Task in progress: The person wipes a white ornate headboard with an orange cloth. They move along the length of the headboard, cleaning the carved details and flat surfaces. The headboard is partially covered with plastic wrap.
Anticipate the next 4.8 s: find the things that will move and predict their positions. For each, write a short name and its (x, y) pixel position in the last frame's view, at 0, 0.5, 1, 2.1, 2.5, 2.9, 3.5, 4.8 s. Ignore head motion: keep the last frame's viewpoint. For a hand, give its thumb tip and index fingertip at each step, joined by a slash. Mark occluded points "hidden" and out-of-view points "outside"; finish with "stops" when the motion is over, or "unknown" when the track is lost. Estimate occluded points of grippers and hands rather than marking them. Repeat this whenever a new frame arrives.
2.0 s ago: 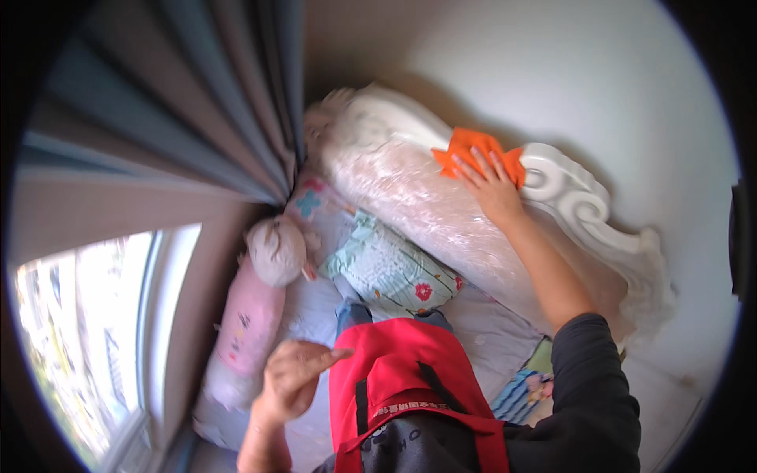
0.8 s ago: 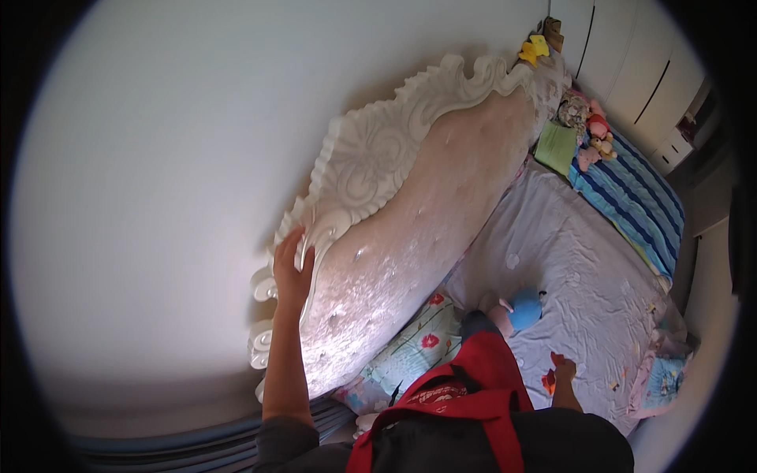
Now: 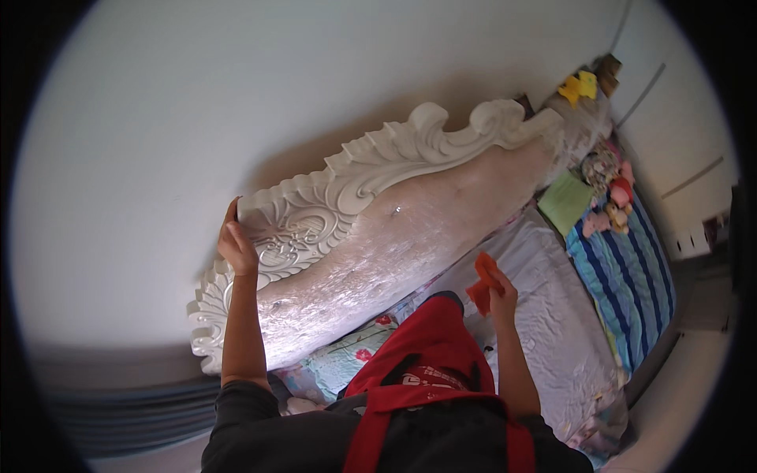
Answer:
orange cloth: (484, 283) (374, 172) (394, 138) (374, 161) (372, 146) (375, 154) (374, 158) (399, 144)
left hand: (235, 218)/(235, 202) (215, 232)/(232, 216) (202, 259)/(224, 239) (212, 258)/(223, 241) (211, 259)/(222, 243) (215, 260)/(224, 244) (218, 261)/(223, 244) (217, 251)/(222, 237)
right hand: (492, 289)/(490, 273) (383, 189)/(367, 179) (405, 149)/(390, 128) (377, 172)/(364, 162) (382, 154)/(366, 140) (386, 157)/(368, 144) (379, 161)/(370, 146) (403, 153)/(392, 136)

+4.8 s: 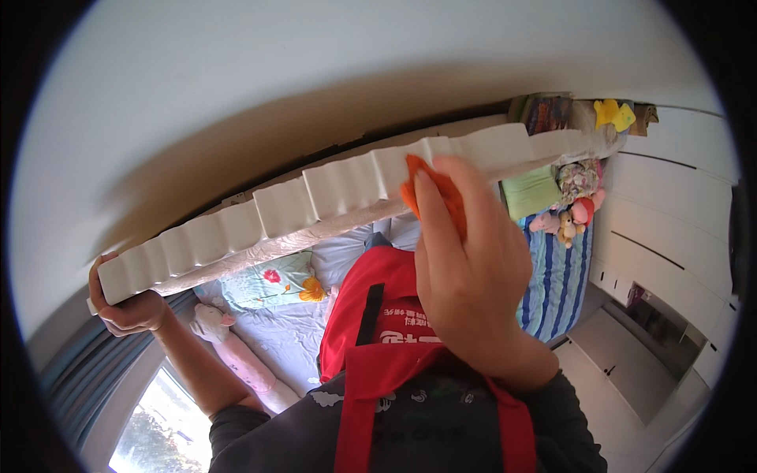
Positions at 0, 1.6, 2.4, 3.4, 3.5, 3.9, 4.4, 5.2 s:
orange cloth: (433, 193) (431, 188) (458, 207) (475, 174) (477, 188) (479, 251) (542, 190) (508, 151)
right hand: (430, 211)/(428, 171) (447, 186)/(442, 140) (473, 221)/(474, 176) (470, 199)/(471, 151) (477, 212)/(478, 166) (498, 227)/(488, 195) (551, 172)/(558, 139) (503, 176)/(488, 141)

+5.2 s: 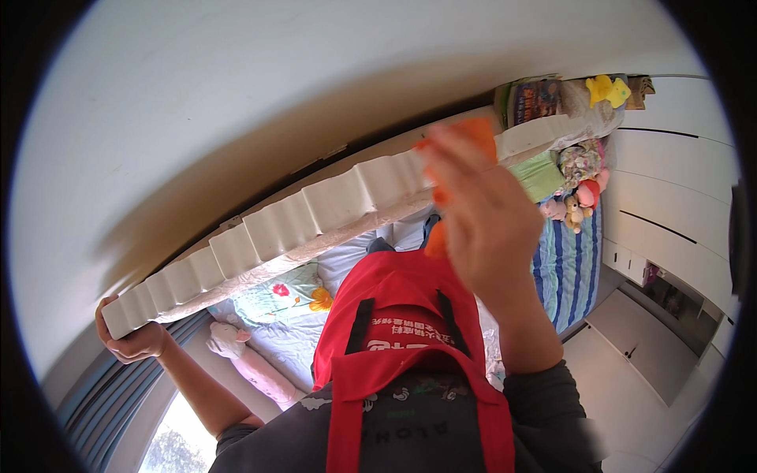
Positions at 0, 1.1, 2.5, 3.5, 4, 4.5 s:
orange cloth: (459, 160) (417, 202) (276, 300) (250, 270) (263, 291) (249, 281)
right hand: (457, 187)/(433, 153) (421, 206)/(396, 160) (297, 310)/(252, 291) (294, 253)/(241, 219) (295, 273)/(231, 255) (280, 286)/(225, 236)

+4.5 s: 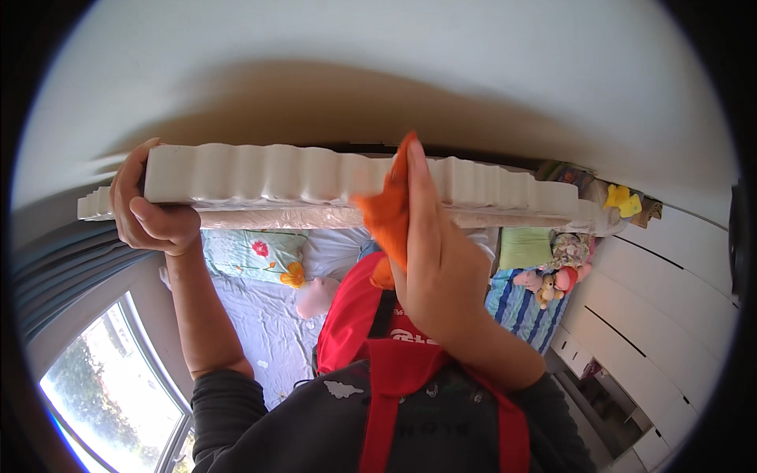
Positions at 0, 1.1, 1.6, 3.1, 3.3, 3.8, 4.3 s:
orange cloth: (389, 213) (398, 232) (348, 218) (323, 220) (314, 254) (311, 220) (301, 253)
right hand: (399, 233)/(422, 159) (430, 243)/(426, 192) (386, 230)/(369, 178) (342, 230)/(350, 139) (330, 269)/(347, 183) (319, 238)/(361, 149) (313, 268)/(343, 184)

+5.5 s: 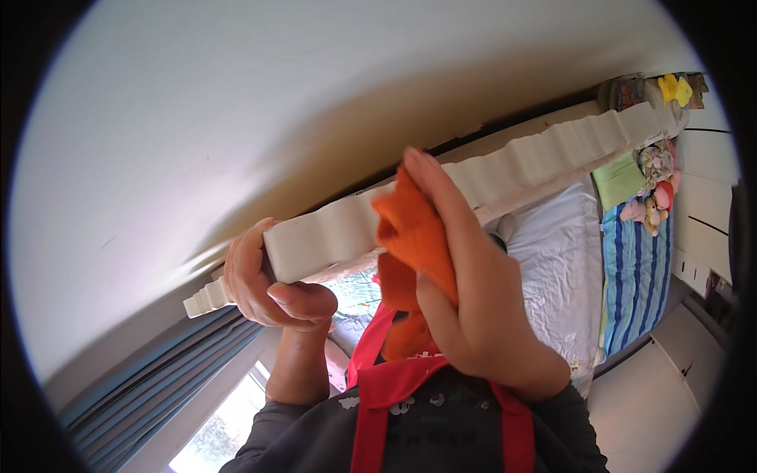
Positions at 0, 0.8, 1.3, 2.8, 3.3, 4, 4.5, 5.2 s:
orange cloth: (410, 246) (370, 305) (305, 275) (298, 284) (296, 275) (275, 341) (281, 277) (260, 291)
left hand: (268, 280)/(266, 223) (270, 276)/(266, 217) (281, 284)/(268, 220) (209, 305)/(190, 290) (190, 289)/(188, 270) (307, 376)/(278, 326) (305, 294)/(265, 266) (270, 304)/(241, 289)
right hand: (437, 277)/(429, 170) (396, 323)/(372, 215) (330, 315)/(293, 195) (325, 286)/(279, 246) (324, 285)/(285, 248) (276, 416)/(278, 328) (283, 299)/(276, 231) (288, 283)/(282, 230)

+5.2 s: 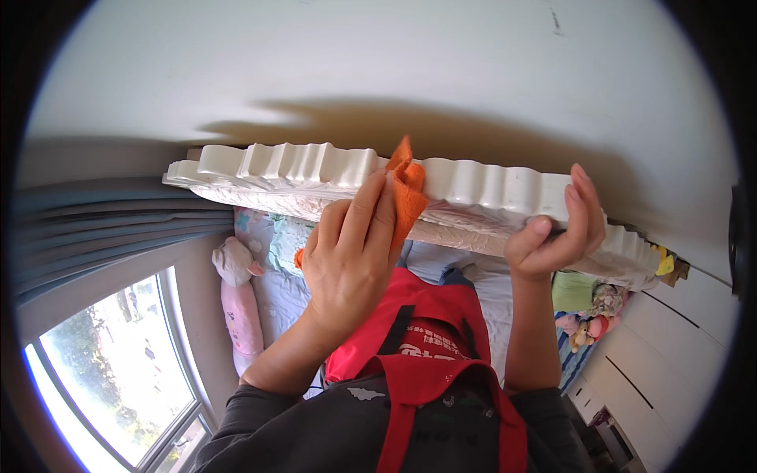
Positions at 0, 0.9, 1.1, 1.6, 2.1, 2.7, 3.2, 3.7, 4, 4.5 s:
orange cloth: (400, 195) (426, 168) (503, 174) (340, 159) (340, 175) (336, 192) (320, 167) (311, 179) (301, 192) (266, 198)
left hand: (388, 215)/(384, 178) (436, 175)/(435, 144) (499, 208)/(502, 166) (345, 196)/(352, 147) (346, 207)/(344, 160) (340, 216)/(341, 173) (319, 178)/(318, 134) (307, 192)/(304, 153) (303, 200)/(296, 160) (265, 189)/(261, 154)

